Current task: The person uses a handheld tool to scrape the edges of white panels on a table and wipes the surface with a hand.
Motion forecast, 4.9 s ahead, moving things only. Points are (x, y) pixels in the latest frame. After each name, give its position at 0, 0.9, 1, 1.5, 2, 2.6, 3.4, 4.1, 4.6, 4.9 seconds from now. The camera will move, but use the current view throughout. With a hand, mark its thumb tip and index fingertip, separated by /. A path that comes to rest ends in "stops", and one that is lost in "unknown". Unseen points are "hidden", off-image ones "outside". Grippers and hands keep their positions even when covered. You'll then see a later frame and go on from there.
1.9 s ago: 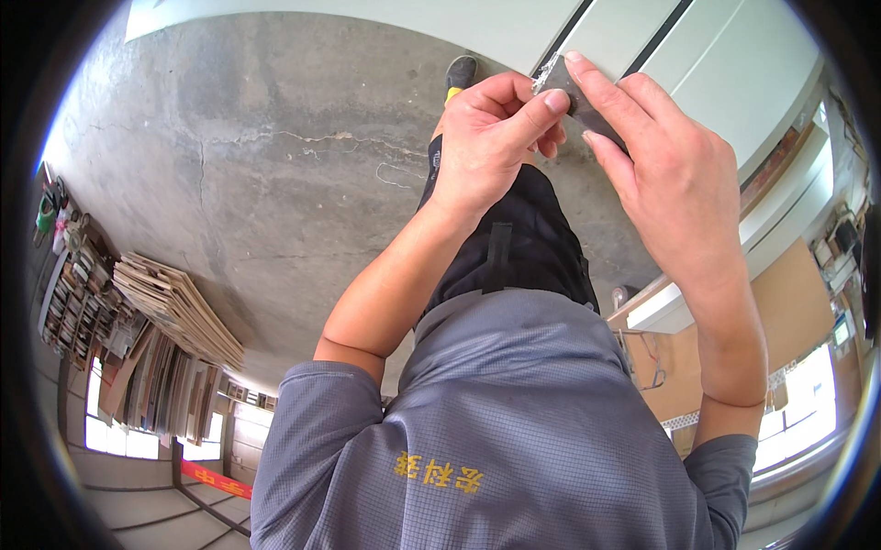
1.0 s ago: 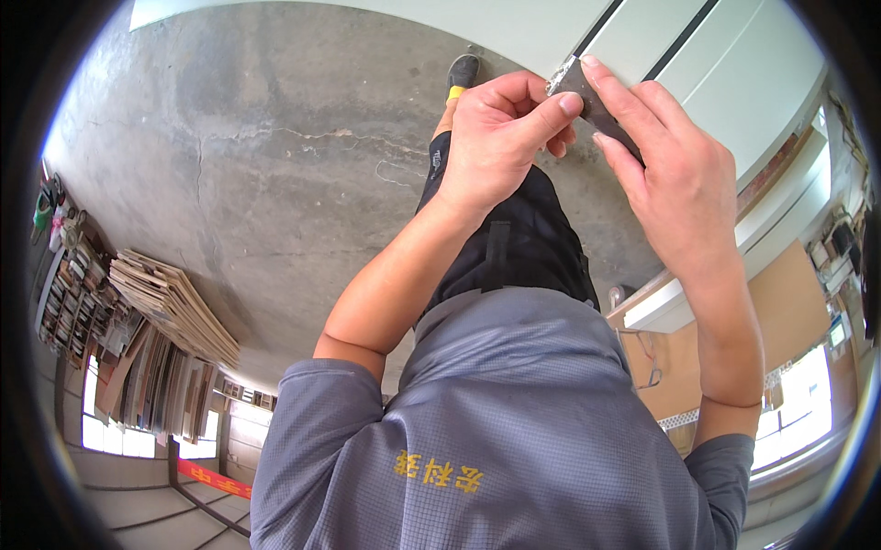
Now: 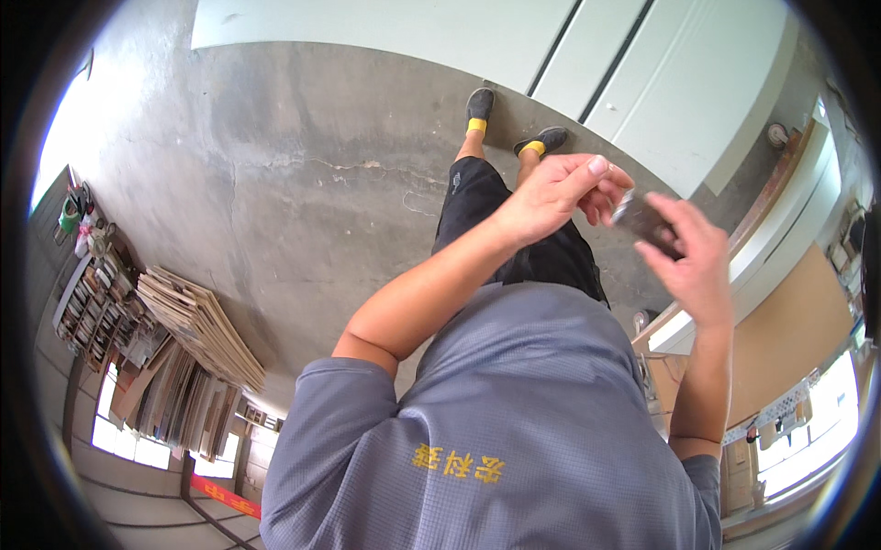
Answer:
dark flat metal scraper blade: (657, 231) (706, 276) (718, 284) (639, 223) (647, 208) (704, 116) hidden hidden hidden hidden
left hand: (610, 164)/(627, 185) (658, 280)/(683, 257) (666, 286)/(698, 274) outside outside outside outside unknown
right hand: (644, 242)/(650, 193) (725, 257)/(726, 236) (740, 262)/(744, 244) (640, 204)/(665, 182) (649, 189)/(676, 171) (712, 86)/(721, 71) unknown

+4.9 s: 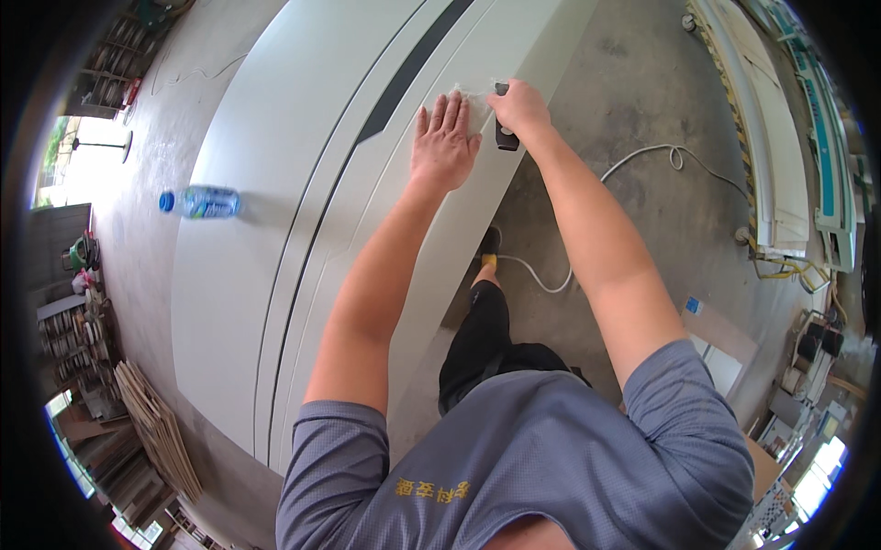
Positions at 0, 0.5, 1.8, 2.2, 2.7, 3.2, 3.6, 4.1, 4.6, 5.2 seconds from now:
dark flat metal scraper blade: (505, 118) (565, 38) (719, 138) (694, 168) (690, 68) (727, 119) (702, 103) outside outside outside
right hand: (490, 98)/(506, 96) (550, 18)/(559, 19) (725, 126)/(724, 130) (687, 146)/(689, 150) (689, 74)/(693, 58) (727, 93)/(721, 95) (697, 79)/(688, 81) outside outside outside

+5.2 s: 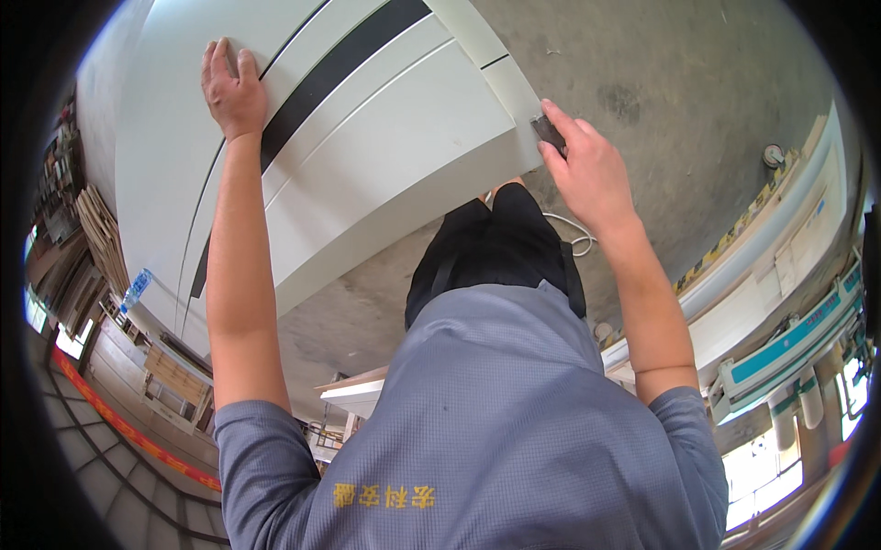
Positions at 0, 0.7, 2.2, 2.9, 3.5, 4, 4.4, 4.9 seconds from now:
dark flat metal scraper blade: (553, 136) (533, 81) (535, 79) (523, 77) (484, 13) outside outside outside
right hand: (547, 147)/(548, 107) (526, 90)/(525, 53) (524, 86)/(524, 46) (513, 86)/(530, 48) (471, 17)/outside outside outside unknown

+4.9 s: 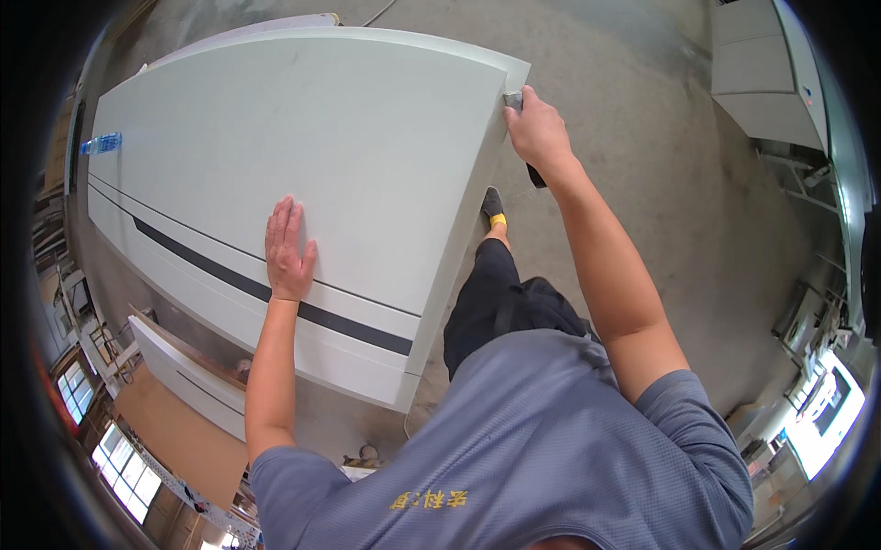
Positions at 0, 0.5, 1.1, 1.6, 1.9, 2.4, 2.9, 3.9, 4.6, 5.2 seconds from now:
dark flat metal scraper blade: (524, 142) (556, 96) (439, 50) (353, 16) (310, 16) (250, 26) (224, 28) (175, 51) (154, 57) (142, 65)
left hand: (310, 240)/(298, 202) (314, 200)/(289, 173) (315, 115)/(285, 106) (324, 118)/(290, 119) (300, 79)/(261, 102) (206, 70)/(185, 94) (188, 87)/(168, 112) (165, 104)/(150, 121) (179, 75)/(165, 91) (150, 63)/(139, 71)
right hand: (509, 109)/(525, 99) (538, 91)/(538, 67) (436, 51)/(426, 43) (326, 27)/(327, 25) (287, 29)/(289, 27) (231, 43)/(236, 40) (204, 50)/(209, 47) (162, 66)/(167, 62) (145, 72)/(149, 70) (133, 77)/(137, 76)

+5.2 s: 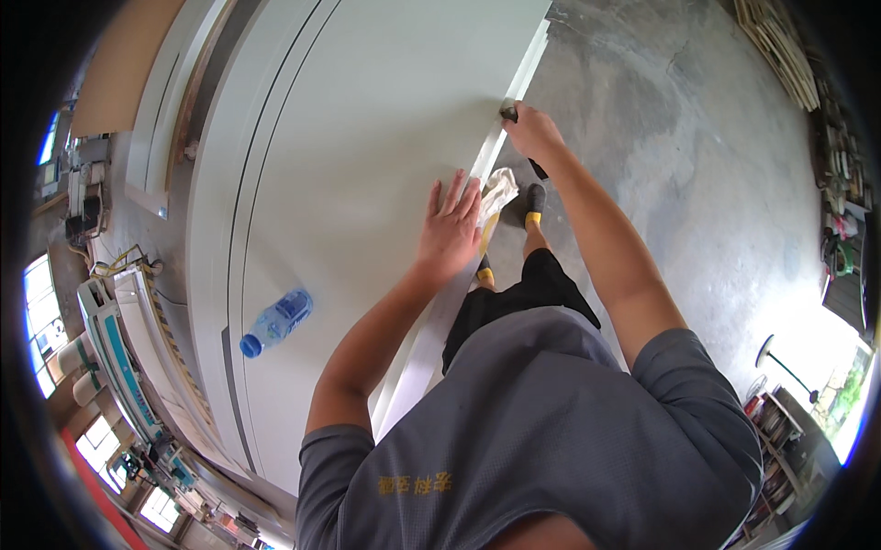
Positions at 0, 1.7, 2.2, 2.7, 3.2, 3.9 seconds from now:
dark flat metal scraper blade: (524, 142) (635, 242) (618, 226) (483, 226) (477, 231) (487, 201)
left hand: (474, 229)/(478, 191) (616, 98)/(610, 79) (557, 170)/(543, 180) (398, 93)/(397, 80) (400, 90)/(400, 77) (397, 96)/(397, 83)
right hand: (506, 121)/(515, 113) (634, 236)/(640, 236) (619, 193)/(608, 200) (482, 208)/(493, 180) (473, 210)/(484, 189) (488, 170)/(495, 154)

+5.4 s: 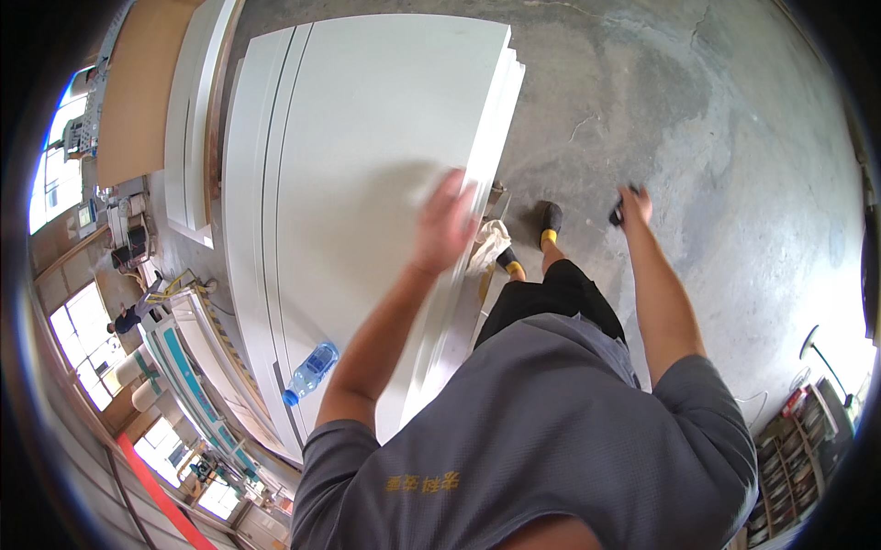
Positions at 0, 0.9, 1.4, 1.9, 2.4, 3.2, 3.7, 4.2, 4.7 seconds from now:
dark flat metal scraper blade: (622, 206) (492, 181) (484, 176) (491, 140) (497, 120) (519, 101) (637, 267) (624, 122) (572, 74)
left hand: (461, 206)/(455, 174) (436, 34)/(436, 22) (430, 39)/(434, 27) (430, 37)/(436, 29) (430, 41)/(435, 30) (430, 41)/(435, 30) (558, 116)/(538, 70) (531, 104)/(512, 68) (519, 203)/(496, 180)
right hand: (614, 180)/(624, 181) (493, 149)/(499, 130) (487, 145)/(497, 127) (496, 102)/(504, 92) (503, 77)/(510, 72) (524, 66)/(539, 63) (633, 243)/(626, 244) (620, 126)/(607, 118) (590, 83)/(563, 65)

